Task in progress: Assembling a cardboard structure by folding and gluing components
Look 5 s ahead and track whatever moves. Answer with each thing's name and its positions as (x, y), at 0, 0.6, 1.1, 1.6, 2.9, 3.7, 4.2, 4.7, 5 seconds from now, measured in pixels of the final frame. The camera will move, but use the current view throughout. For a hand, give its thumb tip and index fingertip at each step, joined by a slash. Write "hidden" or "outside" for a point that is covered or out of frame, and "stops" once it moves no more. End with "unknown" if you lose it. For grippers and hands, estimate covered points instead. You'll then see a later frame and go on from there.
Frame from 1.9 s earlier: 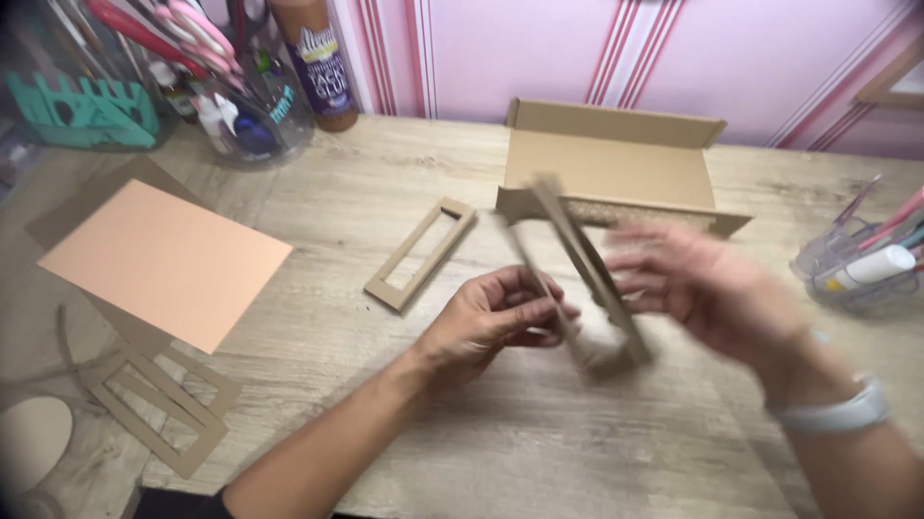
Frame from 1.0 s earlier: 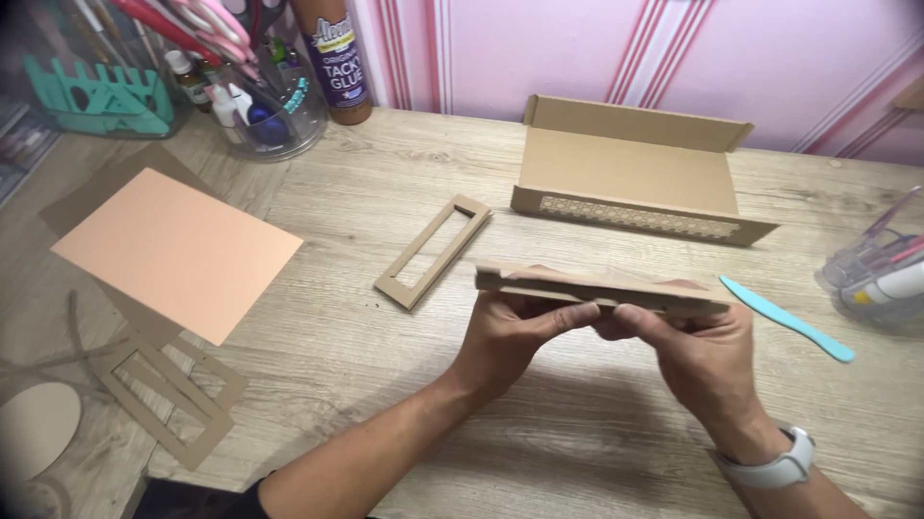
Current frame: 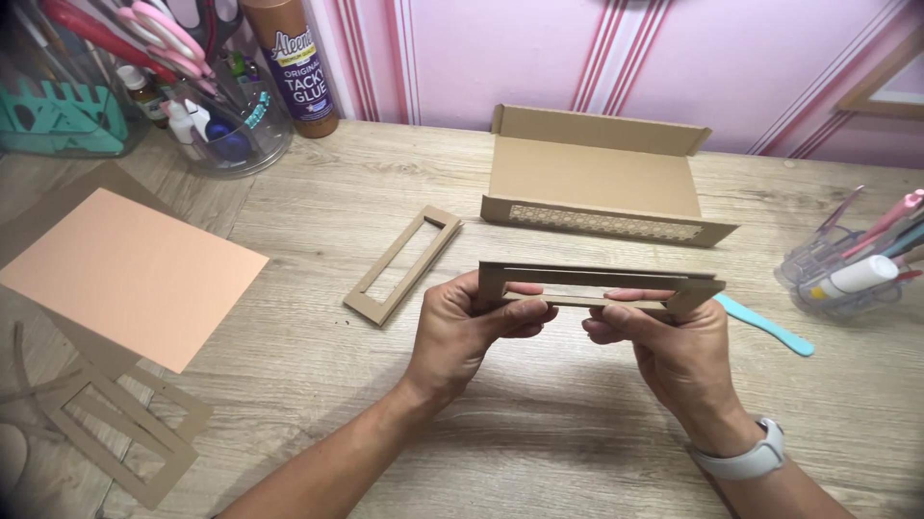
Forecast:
folded cardboard window frame: (598, 288) (599, 310) (595, 302) (579, 281) (611, 280) (608, 288) (606, 283) stops
left hand: (547, 309)/(541, 287) (569, 329)/(559, 310) (567, 326)/(560, 304) (554, 316)/(547, 297) (557, 324)/(554, 296) (556, 318)/(549, 303) (558, 319)/(550, 308) stops
right hand: (609, 316)/(609, 298) (579, 328)/(582, 309) (582, 321)/(578, 304) (622, 301)/(617, 289) (617, 303)/(608, 291) (596, 305)/(592, 300) (598, 305)/(591, 302) (634, 295)/(620, 296) (640, 290)/(621, 289)

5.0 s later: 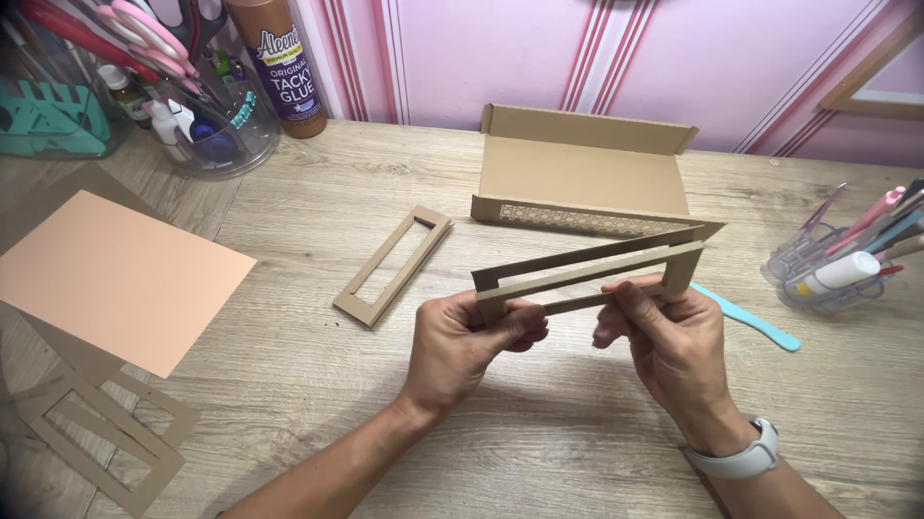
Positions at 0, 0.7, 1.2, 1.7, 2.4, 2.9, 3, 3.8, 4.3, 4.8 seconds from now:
folded cardboard window frame: (588, 278) (584, 275) (589, 281) (609, 288) (616, 296) (596, 281) (583, 272) (593, 288) (602, 294) (593, 327)
left hand: (545, 317)/(539, 310) (541, 311)/(536, 301) (544, 318)/(538, 301) (558, 337)/(552, 310) (562, 326)/(547, 318) (545, 315)/(534, 311) (532, 303)/(521, 302) (550, 344)/(538, 316) (548, 341)/(544, 313) (543, 320)/(546, 287)
right hand: (627, 287)/(608, 287) (637, 285)/(616, 283) (611, 299)/(605, 289) (577, 313)/(574, 303) (562, 320)/(559, 311) (618, 301)/(613, 292) (647, 283)/(639, 275) (641, 314)/(628, 303) (636, 310)/(626, 299) (638, 291)/(621, 301)

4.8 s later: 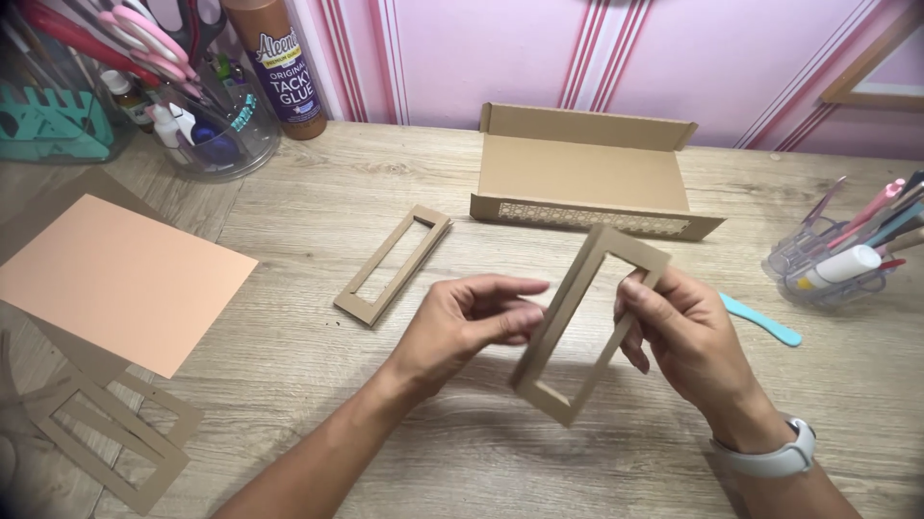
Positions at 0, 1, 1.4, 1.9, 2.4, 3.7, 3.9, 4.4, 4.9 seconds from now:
folded cardboard window frame: (592, 323) (554, 345) (569, 350) (570, 343) (581, 347) (569, 358) (565, 356) (550, 367) (565, 312)
left hand: (541, 316)/(544, 283) (547, 345)/(546, 289) (551, 355)/(531, 304) (550, 349)/(540, 304) (552, 344)/(563, 270) (554, 341)/(565, 295) (549, 339)/(565, 298) (532, 354)/(570, 334) (553, 359)/(553, 312)
right hand: (636, 287)/(620, 296) (577, 313)/(568, 289) (556, 325)/(551, 313) (567, 327)/(564, 319) (574, 322)/(565, 322) (584, 301)/(583, 301) (583, 308)/(606, 273) (600, 351)/(584, 334) (600, 326)/(603, 311)

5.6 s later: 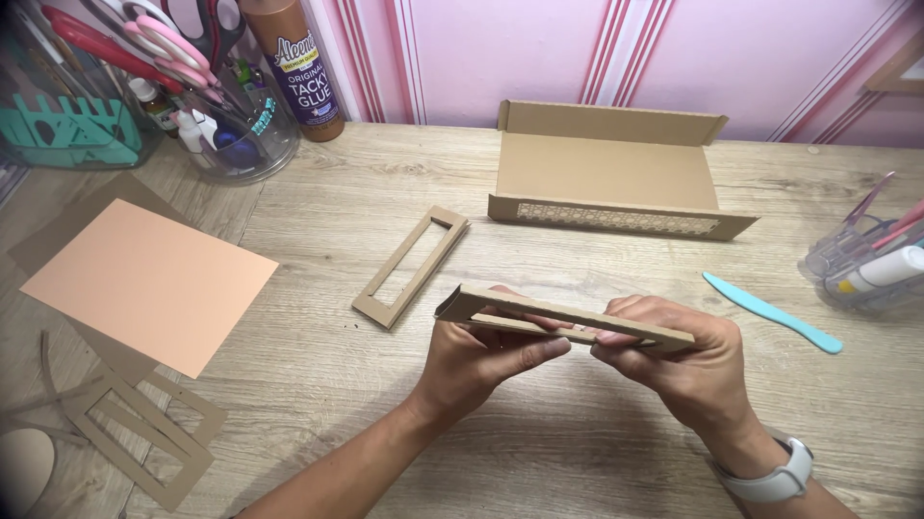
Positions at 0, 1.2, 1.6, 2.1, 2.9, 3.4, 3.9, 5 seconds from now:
folded cardboard window frame: (566, 321) (603, 303) (595, 300) (597, 302) (585, 310) (581, 303) (593, 315) (600, 295)
left hand: (566, 350)/(555, 336) (536, 323)/(534, 305) (534, 321)/(528, 298) (538, 323)/(534, 307) (545, 334)/(548, 318) (541, 324)/(533, 315) (550, 342)/(550, 327) (536, 325)/(523, 310)
right hand: (597, 353)/(606, 344) (624, 335)/(621, 318) (626, 344)/(622, 327) (626, 335)/(622, 318) (620, 338)/(614, 320) (626, 332)/(652, 335) (608, 344)/(609, 330) (640, 327)/(654, 310)

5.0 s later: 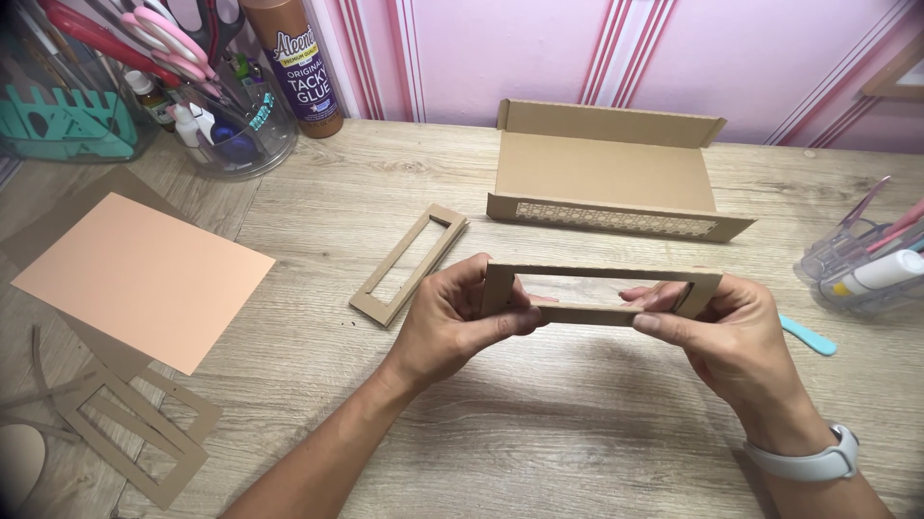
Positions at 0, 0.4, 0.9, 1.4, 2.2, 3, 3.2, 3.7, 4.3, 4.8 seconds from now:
folded cardboard window frame: (601, 294) (594, 298) (584, 294) (600, 284) (656, 366) (658, 373) (660, 373) (647, 366) (630, 365) (628, 367)
small white glue bottle with yellow tip: (882, 274) (882, 274) (882, 274) (882, 274) (882, 274) (882, 274) (882, 274) (882, 274) (618, 360) (611, 351)
left hand: (536, 323)/(523, 308) (542, 322)/(535, 304) (535, 317)/(530, 294) (515, 287)/(516, 267) (559, 330)/(564, 298) (560, 339)/(565, 303) (560, 338)/(566, 301) (550, 333)/(563, 296) stops
right hand: (639, 326)/(653, 310) (629, 326)/(637, 306) (619, 321)/(626, 305) (626, 315)/(632, 292) (562, 341)/(562, 335) (570, 346)/(569, 343) (569, 345)/(567, 341) (857, 258)/outside (633, 382)/(630, 343) (619, 365)/(624, 333)

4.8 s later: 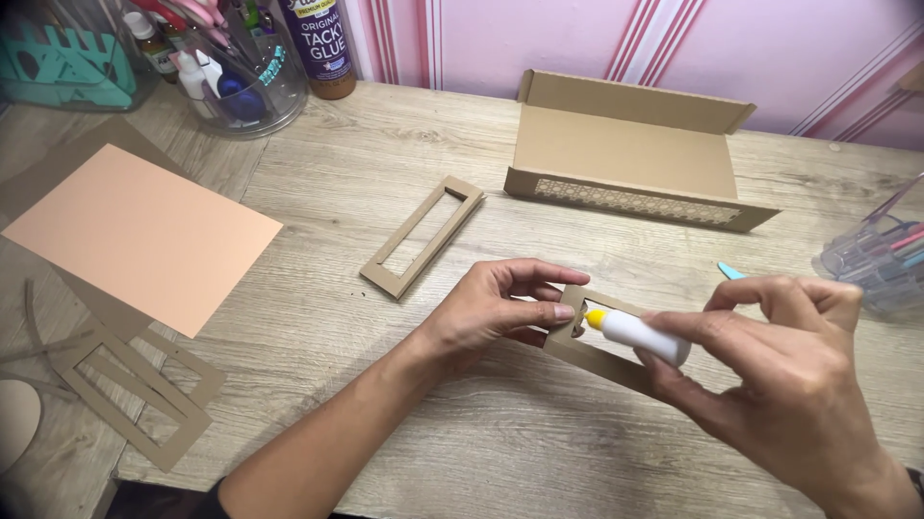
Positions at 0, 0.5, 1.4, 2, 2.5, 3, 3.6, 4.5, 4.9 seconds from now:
folded cardboard window frame: (650, 353) (651, 354) (645, 354) (676, 269) (664, 216) (658, 231) (682, 243) (701, 271) (681, 250)
small white glue bottle with yellow tip: (640, 336) (638, 338) (636, 347) (904, 227) (663, 264) (653, 260) (662, 272) (640, 279) (632, 282)
left hand: (568, 318)/(581, 280) (567, 316)/(581, 279) (569, 317)/(583, 282) (559, 287)/(553, 249) (572, 300)/(569, 252) (607, 354)/(584, 259) (609, 353)/(588, 265) (603, 350)/(596, 280) (600, 348)/(590, 286)
right hand: (644, 351)/(654, 319) (647, 356)/(656, 325) (646, 359)/(648, 331) (908, 247)/(908, 211) (628, 303)/(612, 278) (639, 298)/(615, 279) (615, 325)/(624, 299) (609, 343)/(604, 295) (608, 340)/(619, 313)

